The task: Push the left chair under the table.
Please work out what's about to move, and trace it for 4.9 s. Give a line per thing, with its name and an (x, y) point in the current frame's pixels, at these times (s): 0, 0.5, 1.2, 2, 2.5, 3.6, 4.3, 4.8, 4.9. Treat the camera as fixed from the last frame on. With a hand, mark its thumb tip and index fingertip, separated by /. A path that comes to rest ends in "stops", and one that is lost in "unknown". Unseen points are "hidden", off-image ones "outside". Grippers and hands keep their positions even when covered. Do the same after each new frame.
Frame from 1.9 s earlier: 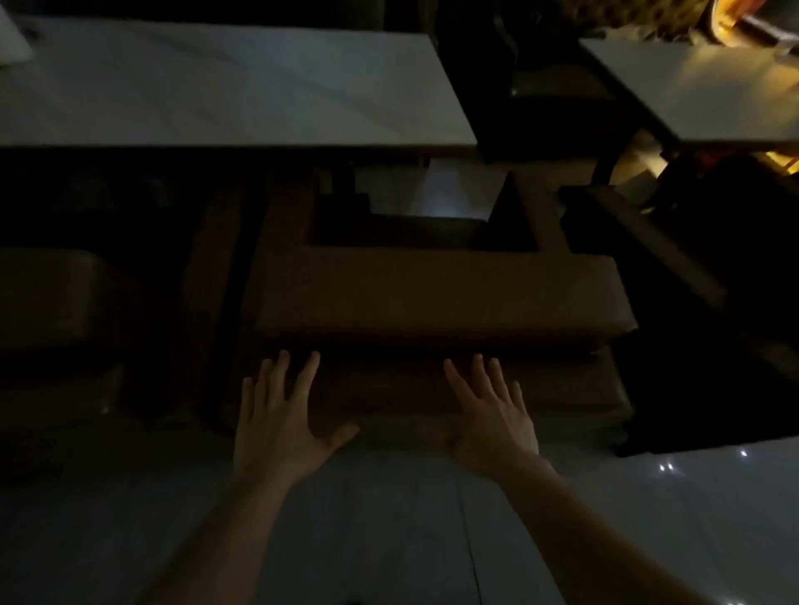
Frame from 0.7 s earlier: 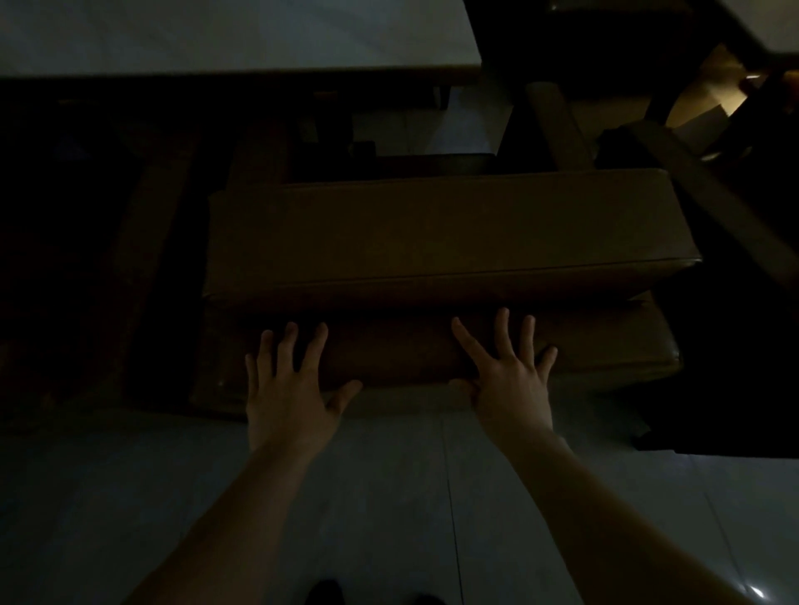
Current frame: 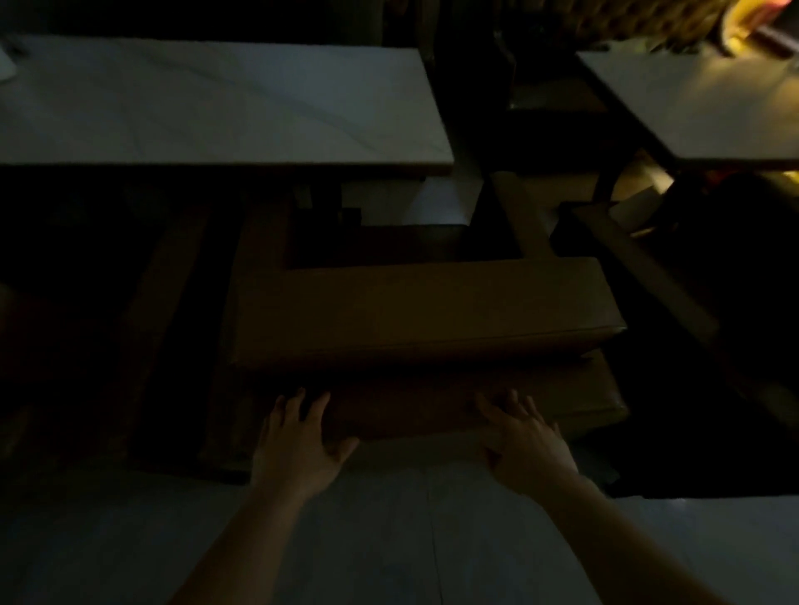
brown leather armchair: (712, 337) (712, 337) (712, 337) (712, 337) (712, 318) (771, 356) (750, 277) outside outside
left hand: (359, 433)/(326, 384) (689, 441)/(625, 370) outside outside outside outside outside outside outside
right hand: (472, 446)/(479, 384) (796, 482)/outside outside outside outside outside outside outside outside

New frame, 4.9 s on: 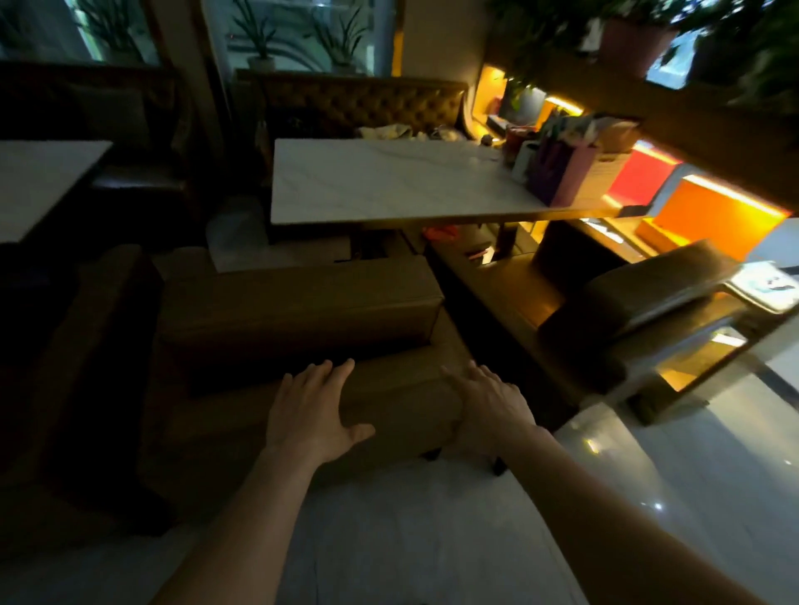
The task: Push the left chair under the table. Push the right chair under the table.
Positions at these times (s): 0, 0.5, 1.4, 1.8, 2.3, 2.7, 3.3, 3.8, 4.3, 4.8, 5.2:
brown leather armchair: (618, 312) (618, 312) (618, 312) (618, 312) (608, 309) (610, 331) (602, 352) (565, 307) (563, 322) (550, 309) (545, 319)
left hand: (377, 425)/(352, 352) (632, 431)/(595, 353) (772, 370)/(728, 335) (708, 348)/(676, 321) (680, 357)/(655, 328) (695, 375)/(662, 349) (687, 391)/(648, 366) (641, 329)/(611, 315) (649, 338)/(616, 325) (642, 343)/(615, 321) (640, 347)/(615, 324)
right hand: (443, 434)/(442, 361) (667, 420)/(677, 358) outside (739, 340)/(728, 308) (703, 340)/(695, 306) (718, 361)/(707, 330) (707, 383)/(695, 354) (667, 324)/(659, 301) (672, 336)/(666, 313) stops

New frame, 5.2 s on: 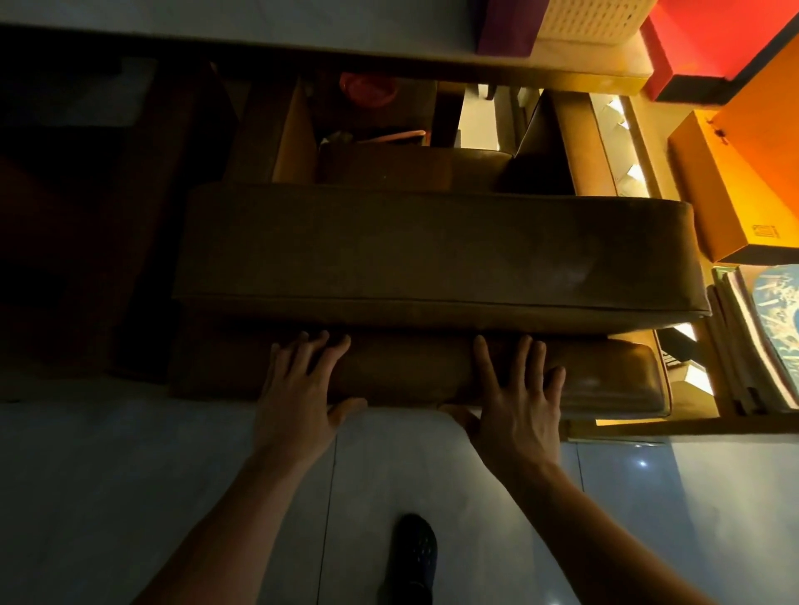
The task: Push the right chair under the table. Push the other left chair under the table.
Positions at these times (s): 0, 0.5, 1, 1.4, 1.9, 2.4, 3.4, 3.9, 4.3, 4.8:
brown leather armchair: (75, 231) (75, 231) (75, 231) (75, 231) outside outside outside outside outside outside
brown leather armchair: (437, 262) (468, 265) stops
left hand: (364, 398)/(343, 338) (321, 428)/(293, 356) outside outside outside outside outside outside outside outside
right hand: (445, 403)/(487, 339) (428, 412)/(467, 342) (35, 515)/(78, 400) outside outside outside outside outside outside outside

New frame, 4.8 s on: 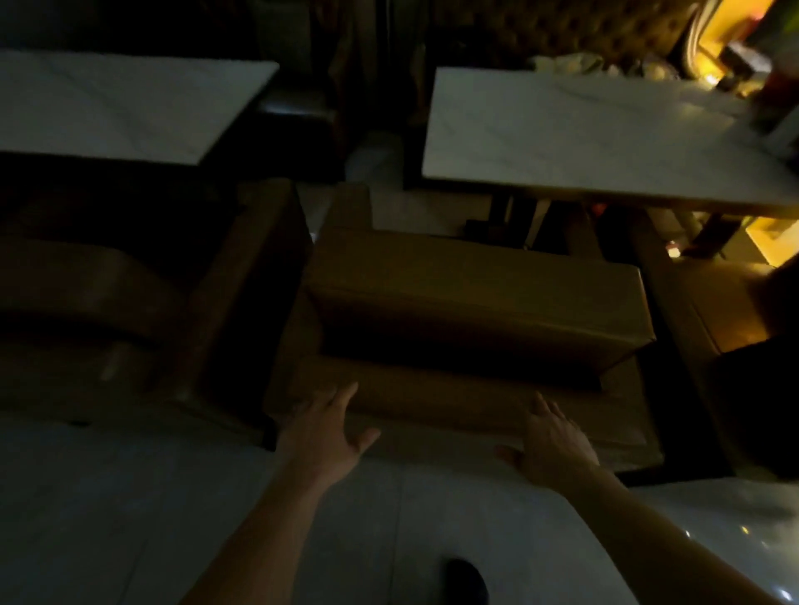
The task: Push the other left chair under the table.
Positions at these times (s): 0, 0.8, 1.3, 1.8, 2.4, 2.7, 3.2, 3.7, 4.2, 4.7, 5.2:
brown leather armchair: (94, 306) (94, 306) (94, 306) (102, 302) (106, 291) (91, 299) (66, 318) (55, 292) (33, 290) (3, 289) (3, 289)
left hand: (379, 426)/(352, 377) outside outside outside outside outside outside outside outside outside outside
right hand: (493, 450)/(502, 398) (76, 433)/(112, 362) outside/(5, 333) outside outside outside outside outside outside outside outside

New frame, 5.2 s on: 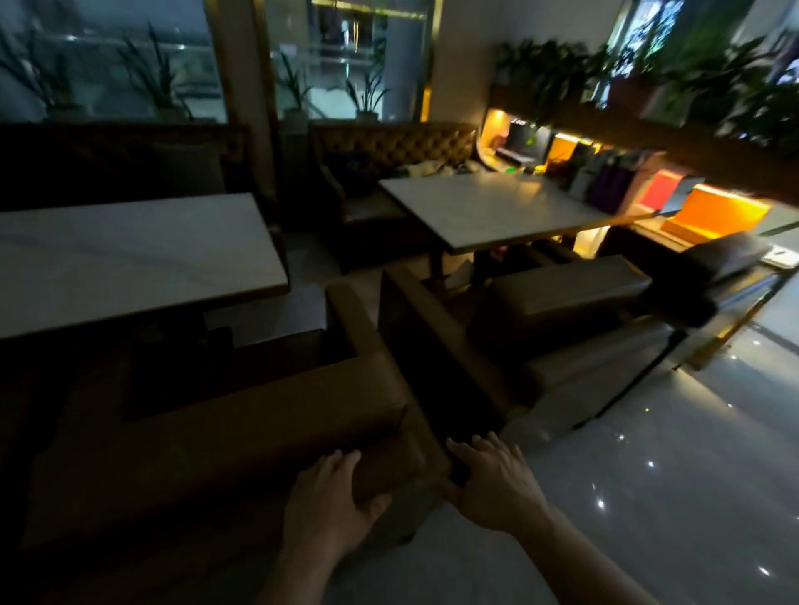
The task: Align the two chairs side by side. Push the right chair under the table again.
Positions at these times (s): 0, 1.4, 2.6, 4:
brown leather armchair: (225, 449) (225, 449) (299, 411) (465, 341)
brown leather armchair: (543, 324) (543, 324) (543, 324) (528, 317)
left hand: (391, 487)/(362, 443) (434, 472)/(405, 427) (416, 456)/(391, 431) (586, 363)/(563, 338)
right hand: (432, 474)/(446, 434) (469, 490)/(453, 438) (438, 463)/(414, 437) (619, 353)/(609, 323)

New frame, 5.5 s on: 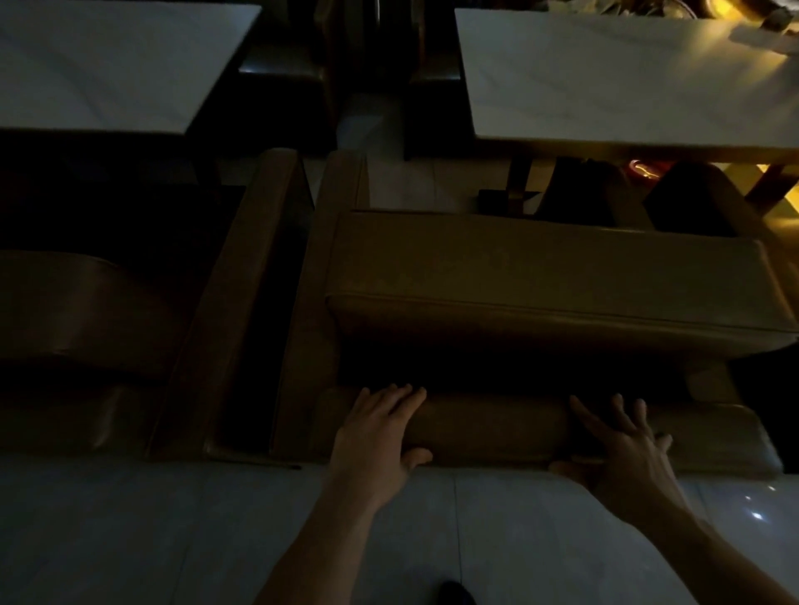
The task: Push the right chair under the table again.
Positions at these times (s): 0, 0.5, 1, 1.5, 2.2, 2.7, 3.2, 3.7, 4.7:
brown leather armchair: (543, 293) (541, 308) (534, 294) (532, 308) (459, 284) stops
brown leather armchair: (749, 218) (749, 218) (749, 218) (749, 218) (749, 218) (749, 218) (749, 218) (749, 218) outside
left hand: (434, 442)/(424, 378) (427, 458)/(419, 391) (422, 441)/(420, 375) (422, 444)/(418, 377) (654, 495)/(592, 355) outside outside outside outside
right hand: (551, 462)/(577, 390) (544, 475)/(569, 400) (540, 460)/(567, 390) (535, 459)/(564, 388) outside unknown

